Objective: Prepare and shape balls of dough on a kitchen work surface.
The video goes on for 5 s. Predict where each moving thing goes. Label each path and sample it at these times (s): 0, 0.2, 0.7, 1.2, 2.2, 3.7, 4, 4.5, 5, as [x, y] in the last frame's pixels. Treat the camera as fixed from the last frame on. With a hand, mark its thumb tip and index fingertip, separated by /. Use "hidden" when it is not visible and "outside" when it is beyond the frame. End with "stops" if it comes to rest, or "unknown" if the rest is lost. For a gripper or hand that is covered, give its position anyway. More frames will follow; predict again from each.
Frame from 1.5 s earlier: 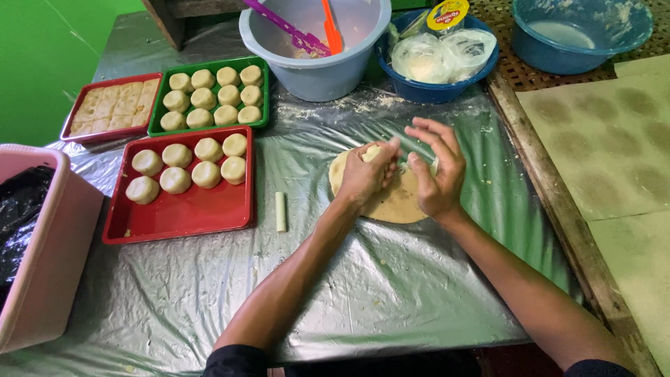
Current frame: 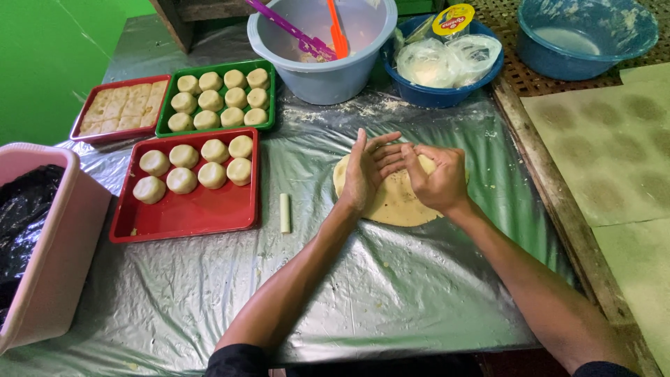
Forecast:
pale yellow dough ball: [426, 165] [424, 170] [385, 167] [375, 163] [440, 172] [365, 191] [361, 192] [359, 191] [358, 187]
left hand: [359, 128]/[399, 133] [359, 129]/[399, 133] [408, 160]/[418, 151] [395, 139]/[393, 174] [372, 127]/[409, 133] [376, 166]/[377, 192] [378, 171]/[375, 193] [379, 181]/[376, 191] [381, 194]/[383, 181]
right hand: [406, 149]/[413, 172] [400, 155]/[403, 178] [390, 169]/[393, 121] [408, 164]/[404, 139] [414, 148]/[421, 187] [370, 183]/[365, 177] [399, 150]/[395, 136] [388, 174]/[386, 165] [387, 171]/[388, 170]

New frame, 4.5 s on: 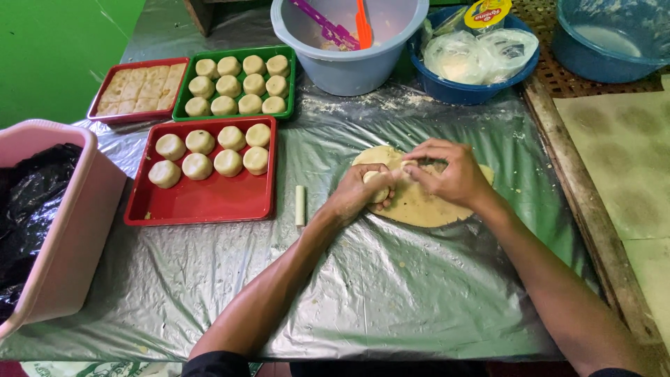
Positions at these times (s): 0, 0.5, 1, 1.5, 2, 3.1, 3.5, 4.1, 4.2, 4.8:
pale yellow dough ball: [376, 185] [376, 181] [371, 191] [373, 191] [401, 183] [343, 192] [366, 209] [347, 213] [343, 215] [356, 204]
left hand: [398, 177]/[394, 186] [399, 190]/[401, 177] [375, 148]/[384, 195] [386, 160]/[383, 190] [353, 154]/[403, 158] [282, 154]/[325, 128] [338, 205]/[356, 155] [304, 172]/[313, 125] [305, 170]/[308, 134] [333, 164]/[324, 123]
right hand: [407, 170]/[405, 161] [405, 167]/[407, 166] [407, 169]/[411, 173] [418, 150]/[415, 142] [385, 181]/[382, 161] [334, 196]/[336, 144] [366, 166]/[354, 129] [354, 193]/[337, 164] [331, 231]/[328, 176] [363, 208]/[347, 155]

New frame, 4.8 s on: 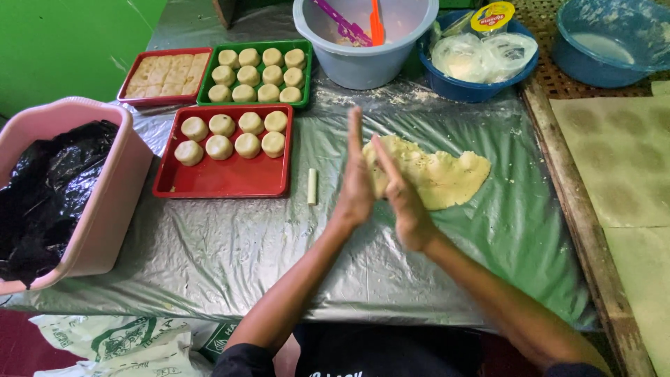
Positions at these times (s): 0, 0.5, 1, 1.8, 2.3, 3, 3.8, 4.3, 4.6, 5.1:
pale yellow dough ball: [379, 182] [368, 189] [378, 185] [368, 179] [370, 183] [370, 182] [383, 167] [394, 176] [378, 167] [392, 180]
left hand: [361, 143]/[350, 107] [339, 140]/[329, 111] [372, 150]/[349, 104] [338, 142]/[324, 111] [343, 146]/[333, 108] [342, 142]/[334, 112] [397, 173]/[392, 154] [402, 172]/[385, 147] [389, 160]/[378, 146] [409, 183]/[401, 179]
right hand: [391, 181]/[373, 137] [375, 180]/[364, 152] [393, 161]/[360, 148] [387, 177]/[359, 139] [380, 182]/[361, 157] [384, 179]/[368, 152] [375, 183]/[389, 140] [375, 186]/[380, 161] [376, 186]/[384, 154] [376, 189]/[377, 166]

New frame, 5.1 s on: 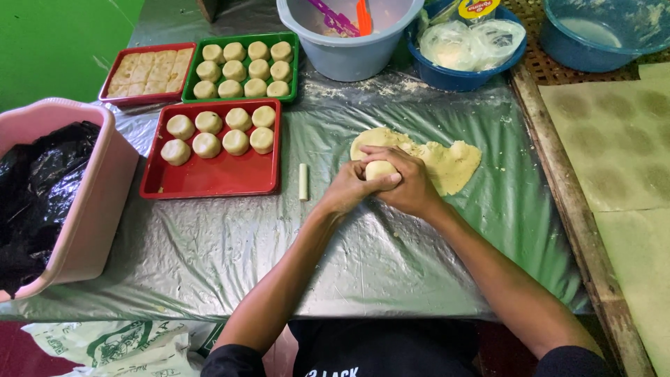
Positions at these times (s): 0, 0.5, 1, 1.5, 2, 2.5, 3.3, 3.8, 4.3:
left hand: [398, 176]/[390, 172] [399, 183]/[369, 140] [395, 176]/[363, 136] [400, 186]/[369, 133] [393, 170]/[374, 143] [389, 167]/[369, 139] [384, 158]/[366, 138] [397, 173]/[375, 137] [400, 179]/[372, 134]
right hand: [365, 183]/[364, 160] [366, 187]/[365, 172] [368, 188]/[361, 168] [368, 191]/[365, 170] [372, 192]/[368, 178] [371, 182]/[364, 149] [362, 182]/[370, 160] stops

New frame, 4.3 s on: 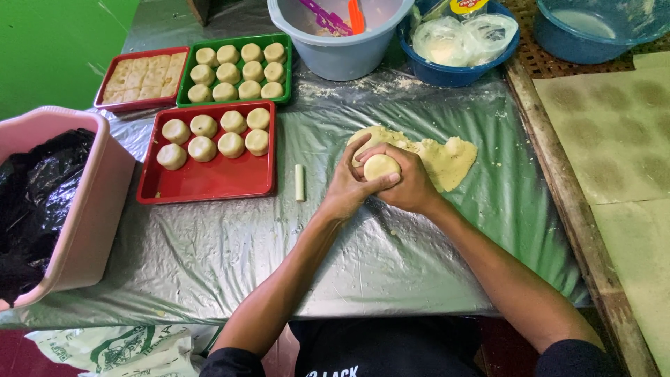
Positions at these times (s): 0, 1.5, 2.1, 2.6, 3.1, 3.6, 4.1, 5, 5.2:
left hand: [395, 178]/[367, 133] [378, 160]/[359, 134] [389, 169]/[367, 140] [393, 175]/[370, 147] [394, 181]/[368, 145] [386, 164]/[369, 145] [392, 170]/[367, 137] [394, 175]/[368, 138] [392, 172]/[363, 130]

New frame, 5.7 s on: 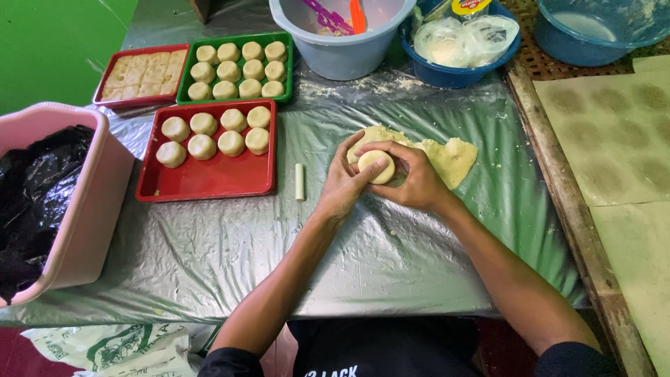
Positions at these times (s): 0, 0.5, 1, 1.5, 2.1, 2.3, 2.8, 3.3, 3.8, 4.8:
pale yellow dough ball: [376, 167] [378, 163] [389, 167] [372, 159] [380, 161] [375, 160] [375, 161] [377, 161] [373, 162] [230, 141]
left hand: [381, 162]/[359, 132] [387, 166]/[361, 131] [397, 175]/[370, 135] [374, 154]/[352, 136] [390, 166]/[363, 137] [383, 161]/[358, 136] [383, 163]/[356, 133] [384, 164]/[356, 135] [381, 170]/[347, 140] [405, 201]/[395, 169]
right hand: [363, 190]/[359, 154] [369, 187]/[365, 151] [368, 182]/[368, 158] [365, 183]/[365, 146] [370, 176]/[371, 143] [370, 185]/[363, 144] [372, 187]/[366, 148] [373, 183]/[369, 144] [377, 177]/[367, 147] [243, 167]/[221, 123]

